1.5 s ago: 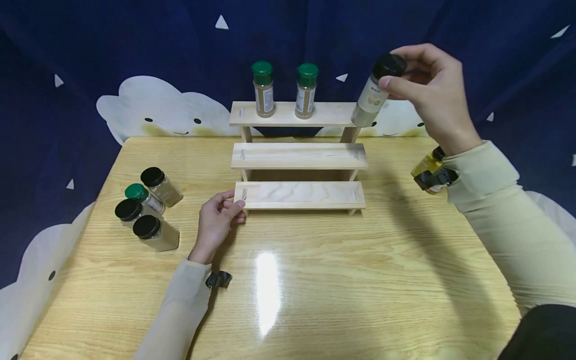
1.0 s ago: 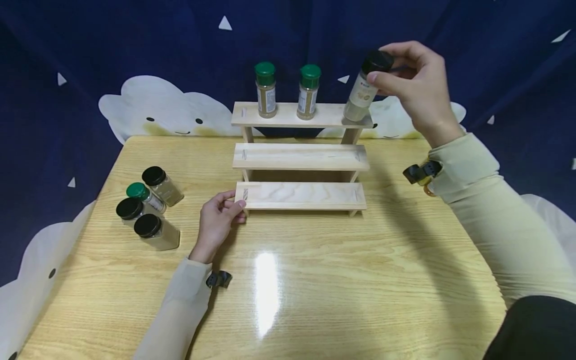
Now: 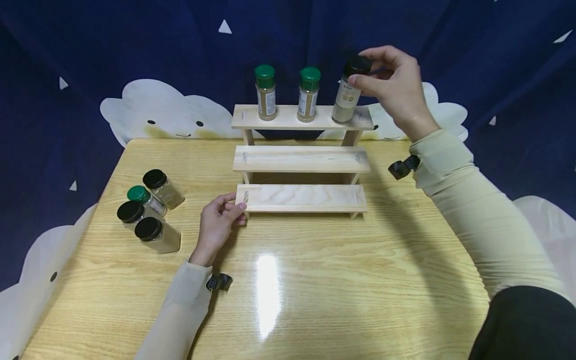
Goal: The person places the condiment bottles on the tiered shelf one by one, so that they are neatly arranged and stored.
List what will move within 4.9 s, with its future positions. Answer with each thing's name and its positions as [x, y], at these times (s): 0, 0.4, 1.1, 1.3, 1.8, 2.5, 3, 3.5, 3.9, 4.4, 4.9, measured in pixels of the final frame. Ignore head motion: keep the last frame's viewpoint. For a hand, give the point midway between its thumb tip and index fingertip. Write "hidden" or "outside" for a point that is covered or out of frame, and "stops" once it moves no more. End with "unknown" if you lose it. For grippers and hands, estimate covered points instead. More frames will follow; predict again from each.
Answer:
right hand: [357, 72] [356, 73] [356, 73] [358, 74] [382, 75] [444, 96] [479, 117] [484, 145] [477, 163] [466, 173] [463, 173]

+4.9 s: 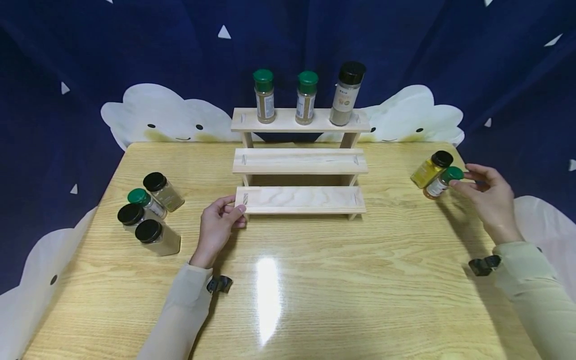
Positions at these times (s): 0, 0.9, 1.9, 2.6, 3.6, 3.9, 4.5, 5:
green-capped bottle of red spice: [443, 183] [443, 182] [450, 181] [424, 172] [377, 157] [364, 154] [343, 149] [326, 145]
right hand: [459, 173] [452, 176] [461, 176] [437, 165] [389, 147] [376, 143] [352, 136] [333, 131]

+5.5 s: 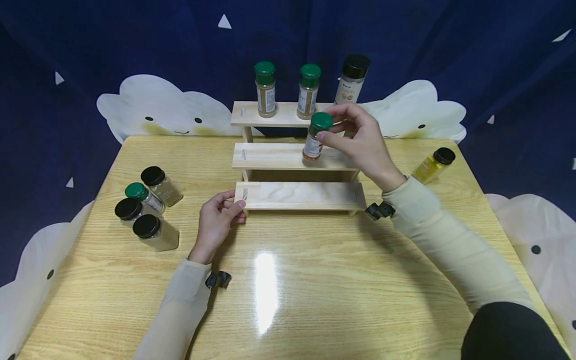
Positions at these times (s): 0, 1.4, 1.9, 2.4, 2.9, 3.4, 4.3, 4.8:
green-capped bottle of red spice: [316, 138] [305, 141] stops
right hand: [323, 124] [311, 128] [311, 129] [310, 129] [320, 128] [342, 126] [389, 128] [416, 131]

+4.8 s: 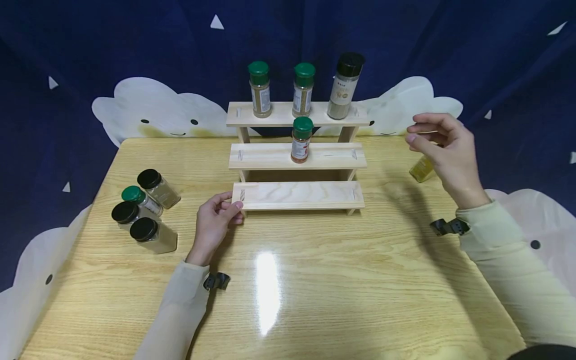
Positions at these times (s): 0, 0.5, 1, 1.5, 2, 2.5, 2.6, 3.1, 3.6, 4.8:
right hand: [412, 128] [425, 129] [437, 130] [450, 130] [454, 132] [454, 138] [453, 140] [452, 141] [445, 147] [440, 155]

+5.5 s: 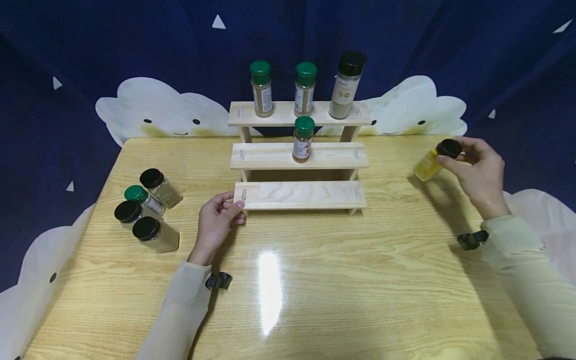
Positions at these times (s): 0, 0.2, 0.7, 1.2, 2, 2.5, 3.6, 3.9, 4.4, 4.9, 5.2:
black-capped square jar of yellow spice: [436, 161] [433, 157] [425, 149] [413, 143] [380, 134] [359, 133] [343, 138] stops
right hand: [447, 148] [445, 145] [437, 136] [426, 128] [388, 117] [365, 117] [347, 124] [346, 125] [346, 125] [380, 123] [389, 152]

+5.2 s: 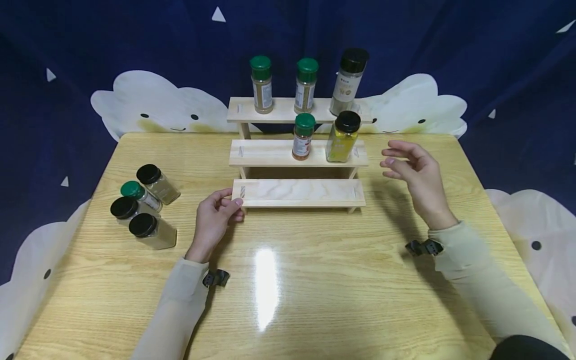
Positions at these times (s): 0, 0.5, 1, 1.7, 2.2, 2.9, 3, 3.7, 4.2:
left hand: [241, 195] [241, 195] [241, 195] [240, 200] [226, 211] [139, 215] [145, 217] [150, 223] [149, 222]
right hand: [389, 151] [369, 187] [362, 190] stops

